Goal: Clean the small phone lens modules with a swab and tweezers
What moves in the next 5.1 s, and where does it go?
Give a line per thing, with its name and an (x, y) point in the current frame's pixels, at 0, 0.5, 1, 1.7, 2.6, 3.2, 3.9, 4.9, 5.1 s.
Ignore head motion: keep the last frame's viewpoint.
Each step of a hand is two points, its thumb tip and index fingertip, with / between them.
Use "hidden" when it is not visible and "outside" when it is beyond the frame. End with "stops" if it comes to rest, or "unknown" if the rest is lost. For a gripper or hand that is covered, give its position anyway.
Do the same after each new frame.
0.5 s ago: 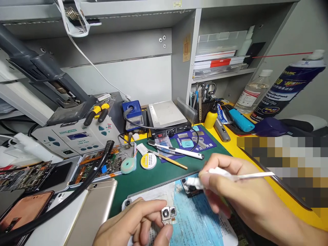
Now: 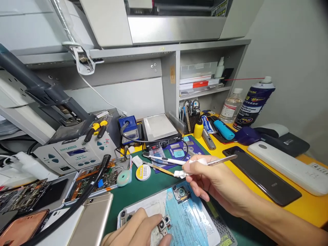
metal tweezers: (218, 161) (221, 157) (221, 168) (185, 185) (190, 187) (198, 153) (218, 117) (182, 148) (174, 163)
white cleaning wipe: (189, 169) (194, 164) (189, 187) (164, 190) (165, 184) (127, 169) (138, 172) (142, 171) (148, 174)
right hand: (184, 167)/(191, 178) (190, 161)/(194, 168) (189, 172)/(189, 184) (194, 191)/(190, 193) (189, 204)/(176, 210) (204, 166)/(189, 174) (219, 129)/(209, 136) (194, 155)/(191, 169) (190, 167)/(195, 180)

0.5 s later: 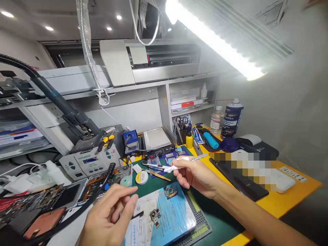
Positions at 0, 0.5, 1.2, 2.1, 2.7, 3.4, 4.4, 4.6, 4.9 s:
metal tweezers: (194, 159) (191, 166) (166, 177) (169, 178) (175, 156) (193, 131) (168, 154) (162, 165) (160, 171)
white cleaning wipe: (175, 165) (170, 180) (152, 179) (152, 176) (129, 167) (136, 171) (139, 171) (143, 172) (146, 179)
right hand: (172, 163)/(176, 168) (169, 169)/(171, 179) (171, 180)/(171, 184) (165, 186)/(161, 196) (176, 163)/(172, 171) (194, 139)/(189, 145) (176, 159)/(176, 171) (173, 167)/(178, 178) (172, 171)/(171, 180)

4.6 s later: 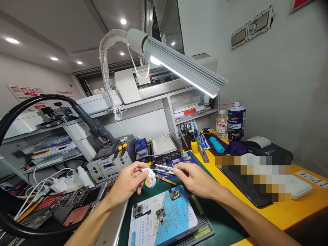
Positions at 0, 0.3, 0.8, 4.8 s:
metal tweezers: (165, 167) (163, 172) (164, 175) hidden
white cleaning wipe: (149, 174) (152, 179) (152, 181) hidden
left hand: (152, 170)/(149, 169) (154, 174)/(151, 165) (154, 178)/(153, 166) unknown
right hand: (174, 169)/(179, 179) (173, 173)/(174, 181) (171, 176)/(173, 184) (215, 142)/(218, 139)

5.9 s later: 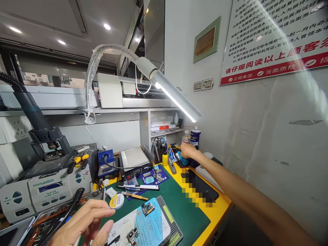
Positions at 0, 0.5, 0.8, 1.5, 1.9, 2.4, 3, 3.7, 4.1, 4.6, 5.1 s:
metal tweezers: hidden (175, 148) (165, 170) (156, 169) (142, 185) (141, 184) (148, 176) (146, 179) (143, 174) (147, 170) (146, 178)
thin yellow-handled tool: (136, 196) (136, 196) (136, 196) (136, 196) (136, 196) (135, 191) (133, 189) (123, 191) (125, 188) (137, 179) (138, 185)
right hand: (180, 154)/(182, 152) (179, 149)/(182, 155) (171, 167)/(175, 168) (154, 176)/(158, 185) (145, 199)/(149, 196) (148, 192)/(150, 192) (145, 187)/(149, 190) (135, 186)/(143, 192) (136, 181)/(145, 190) (144, 177)/(156, 179) (148, 184)/(157, 186)

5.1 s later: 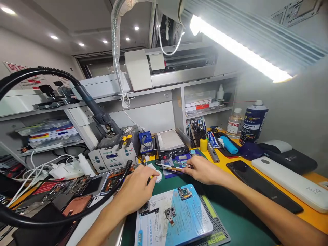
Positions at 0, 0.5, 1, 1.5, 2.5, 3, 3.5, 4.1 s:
metal tweezers: (182, 163) (182, 163) (182, 169) (186, 168) (197, 164) (201, 167) (202, 151) (194, 186)
thin yellow-handled tool: (173, 169) (176, 168) (176, 173) (176, 174) (179, 175) stops
left hand: (156, 176)/(160, 177) (161, 180)/(166, 179) (162, 179)/(167, 178) (145, 175)/(151, 175) (168, 218)/(168, 211) (163, 214)/(164, 213) (163, 212)/(163, 212) (162, 209)/(162, 211)
right hand: (184, 170)/(194, 174) (185, 169)/(195, 174) (186, 177)/(194, 177) (187, 181)/(195, 179) (191, 173)/(205, 180) (193, 177)/(205, 184) (186, 165)/(198, 176) (176, 199)/(177, 203)

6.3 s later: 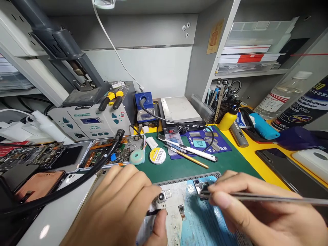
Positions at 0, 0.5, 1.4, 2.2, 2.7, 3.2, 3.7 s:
metal tweezers: (264, 198) (276, 156) (276, 141) (280, 142) (265, 149) (261, 151) (259, 151)
silver-framed phone camera module: (163, 198) (170, 196) hidden hidden (173, 199) (170, 195) (172, 197)
left hand: (157, 203)/(158, 199) (164, 200)/(171, 196) (180, 226)/(183, 228) (180, 235)/(182, 234) (162, 199)/(164, 195) (166, 201)/(170, 196) (173, 216)/(179, 203)
right hand: (214, 190)/(215, 199) (228, 154)/(224, 171) (234, 144)/(233, 157) (235, 145)/(233, 156) (226, 155)/(230, 171) (225, 158)/(231, 173) (224, 158)/(227, 170)

